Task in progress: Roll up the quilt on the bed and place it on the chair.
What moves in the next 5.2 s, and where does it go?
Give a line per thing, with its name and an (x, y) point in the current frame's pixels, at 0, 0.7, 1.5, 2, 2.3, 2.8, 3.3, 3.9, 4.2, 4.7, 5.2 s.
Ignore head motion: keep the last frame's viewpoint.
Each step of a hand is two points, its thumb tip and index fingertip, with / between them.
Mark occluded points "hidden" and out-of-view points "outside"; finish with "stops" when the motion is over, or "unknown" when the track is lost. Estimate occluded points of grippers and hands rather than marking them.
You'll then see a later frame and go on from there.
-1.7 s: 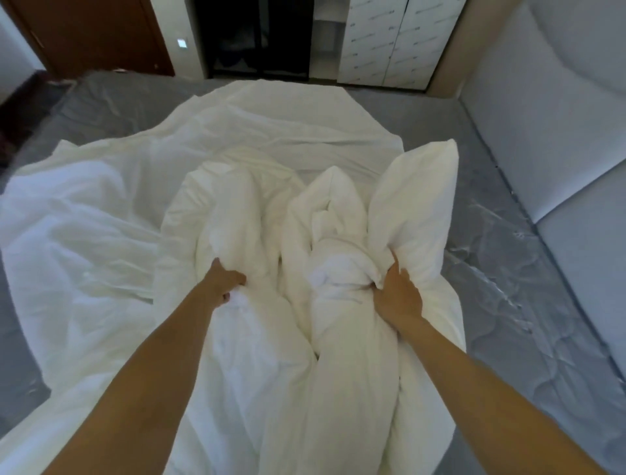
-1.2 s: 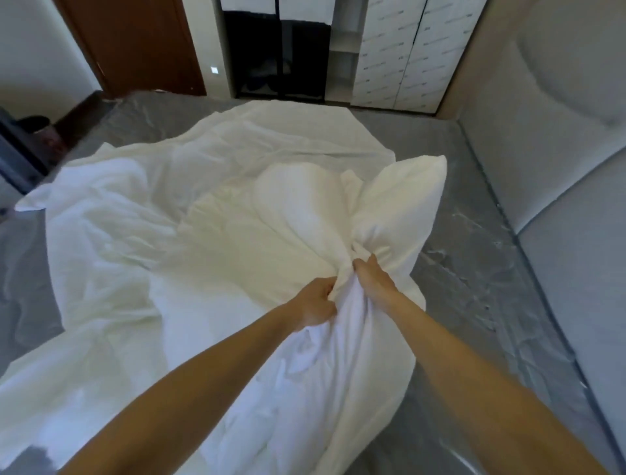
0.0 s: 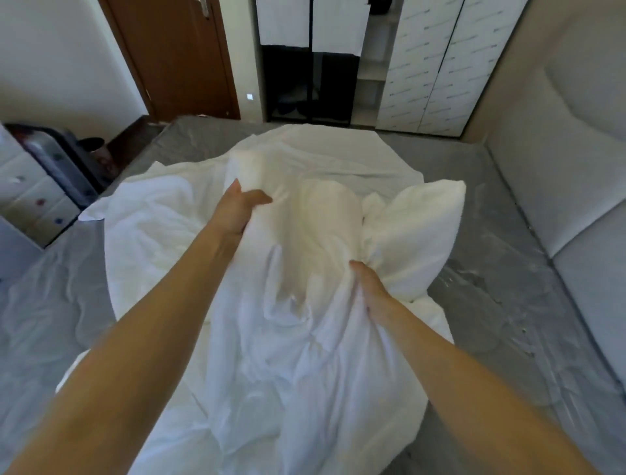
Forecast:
white padded quilt: (303, 309) (354, 304) (362, 282) (340, 279) (340, 302) (313, 328) (328, 327) (372, 338) (353, 347) (336, 349) (422, 382)
left hand: (275, 201)/(274, 175) (404, 359)/(418, 320) (326, 207)/(324, 198) (323, 272)/(346, 258) (326, 331)/(331, 313) (311, 305)/(326, 307) (272, 294)/(259, 291) (406, 379)/(400, 326) (386, 395)/(389, 366) (245, 442)/(204, 432) (327, 315)/(335, 304)
right hand: (342, 262)/(344, 272) (402, 294)/(456, 283) (426, 306)/(423, 300) (392, 240)/(380, 228) (342, 249)/(349, 268) (353, 310)/(367, 290) (380, 320)/(396, 291) (388, 304)/(414, 299) (367, 337)/(396, 315) (369, 344)/(389, 318) (469, 342)/(489, 322)

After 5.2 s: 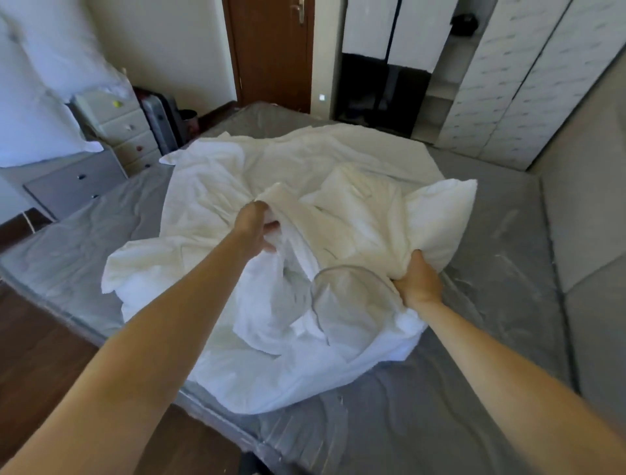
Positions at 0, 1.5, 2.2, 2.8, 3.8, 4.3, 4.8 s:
white padded quilt: (328, 284) (319, 306) (322, 300) (390, 362) (341, 357) (341, 354) (345, 363)
left hand: (268, 208)/(278, 206) (207, 291)/(195, 302) (231, 262)/(234, 264) (417, 311)/(410, 324) (327, 370)/(323, 368) (263, 366)/(239, 326) (271, 324)/(262, 327)
right hand: (380, 274)/(403, 264) (330, 289)/(364, 289) (337, 290)/(371, 287) (444, 342)/(486, 342) (315, 376)/(380, 349) (328, 367)/(383, 343) (350, 366)/(395, 349)

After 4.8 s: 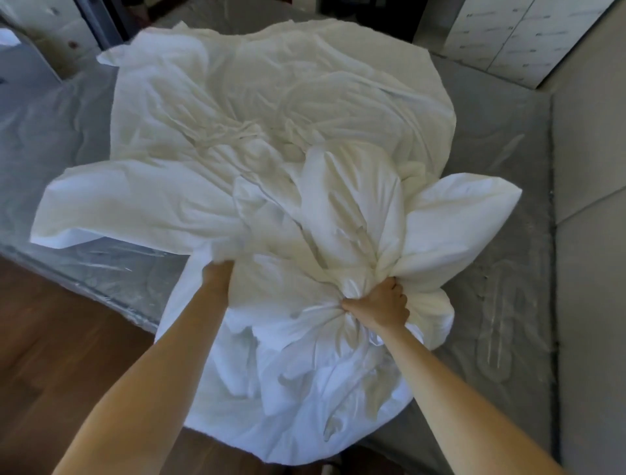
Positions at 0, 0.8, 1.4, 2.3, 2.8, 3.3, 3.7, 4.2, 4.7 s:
white padded quilt: (333, 299) (339, 284) (341, 284) (349, 326) (355, 317) (347, 303) (343, 299) (348, 305) (348, 307)
left hand: (248, 260)/(239, 263) (403, 290)/(337, 249) (371, 264)/(355, 267) (344, 282)/(345, 292) (361, 263)/(371, 276) (336, 362)/(356, 345) (350, 270)/(352, 225) (340, 310)/(327, 255) (349, 286)/(340, 274)
right hand: (337, 302)/(388, 284) (345, 310)/(387, 290) (343, 308)/(370, 277) (365, 302)/(346, 263) (374, 306)/(365, 244) (367, 289)/(364, 241) (378, 273)/(373, 259) (354, 311)/(356, 238) (364, 300)/(375, 261)

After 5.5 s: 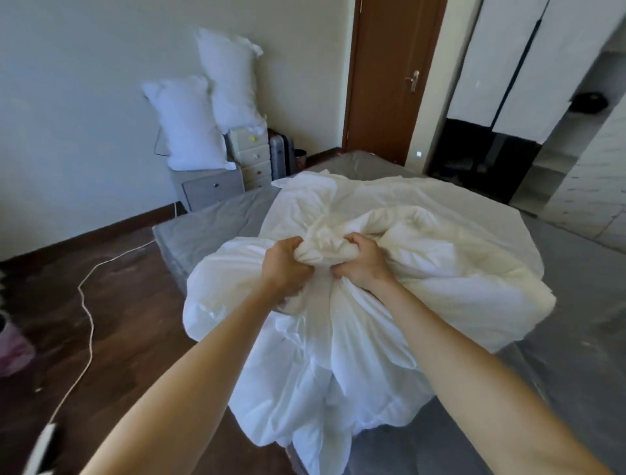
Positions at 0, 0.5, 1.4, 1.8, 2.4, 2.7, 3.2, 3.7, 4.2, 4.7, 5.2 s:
white padded quilt: (342, 313) (35, 307) outside outside outside outside outside outside outside outside outside
left hand: (310, 264)/(309, 262) (40, 254)/(14, 244) outside outside outside outside outside outside outside outside outside
right hand: (331, 274)/(335, 252) (67, 241)/(51, 225) outside outside outside outside outside outside outside outside outside

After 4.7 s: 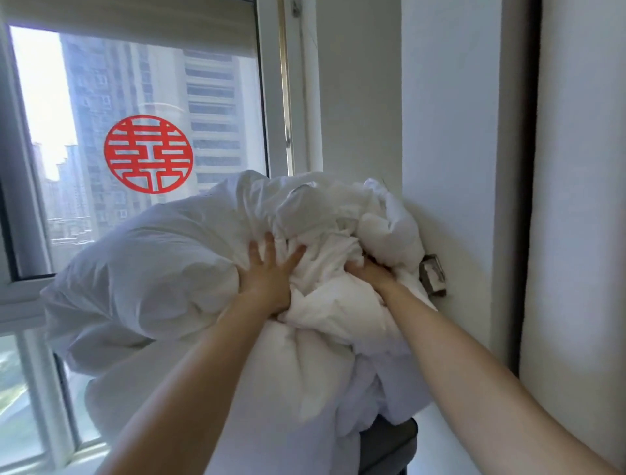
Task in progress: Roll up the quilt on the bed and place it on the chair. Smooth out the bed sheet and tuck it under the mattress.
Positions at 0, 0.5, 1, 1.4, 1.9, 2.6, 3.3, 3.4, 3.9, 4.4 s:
white padded quilt: (254, 313) (265, 330) (254, 339) (261, 329) (270, 319) (268, 332) (201, 342) (201, 342) hidden hidden
left hand: (286, 279)/(301, 240) (315, 292)/(300, 225) (319, 300)/(301, 222) (350, 325)/(340, 234) (355, 330)/(359, 271) (346, 293)/(344, 249) outside/(441, 471) outside unknown
right hand: (338, 257)/(343, 251) (377, 244)/(398, 227) (366, 242)/(398, 212) (335, 272)/(384, 228) (365, 324)/(366, 302) (381, 289)/(400, 264) outside unknown

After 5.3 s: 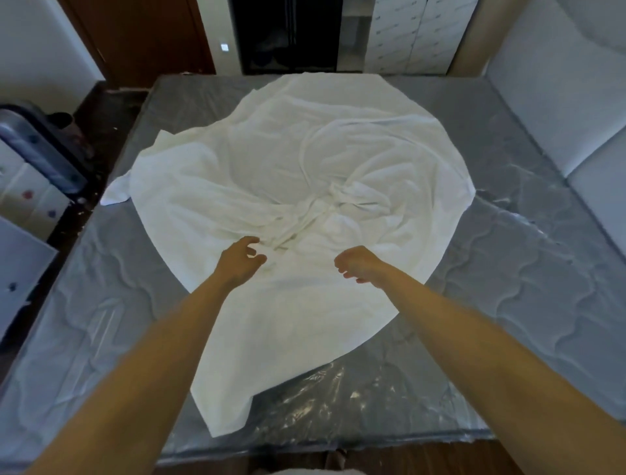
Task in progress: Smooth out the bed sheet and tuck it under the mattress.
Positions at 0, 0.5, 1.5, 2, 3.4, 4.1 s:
white bed sheet: (303, 211) (303, 211) (330, 229) (332, 241) (276, 283) (263, 299)
left hand: (266, 257)/(258, 242) (255, 298)/(231, 281) (431, 342)/(425, 333) (344, 298)/(330, 315) (194, 383)/(206, 378) (131, 416)/(146, 426)
right hand: (336, 265)/(335, 268) (290, 290)/(297, 250) (491, 359)/(491, 358) (390, 362)/(378, 356) (250, 382)/(268, 365) (235, 424)/(256, 389)

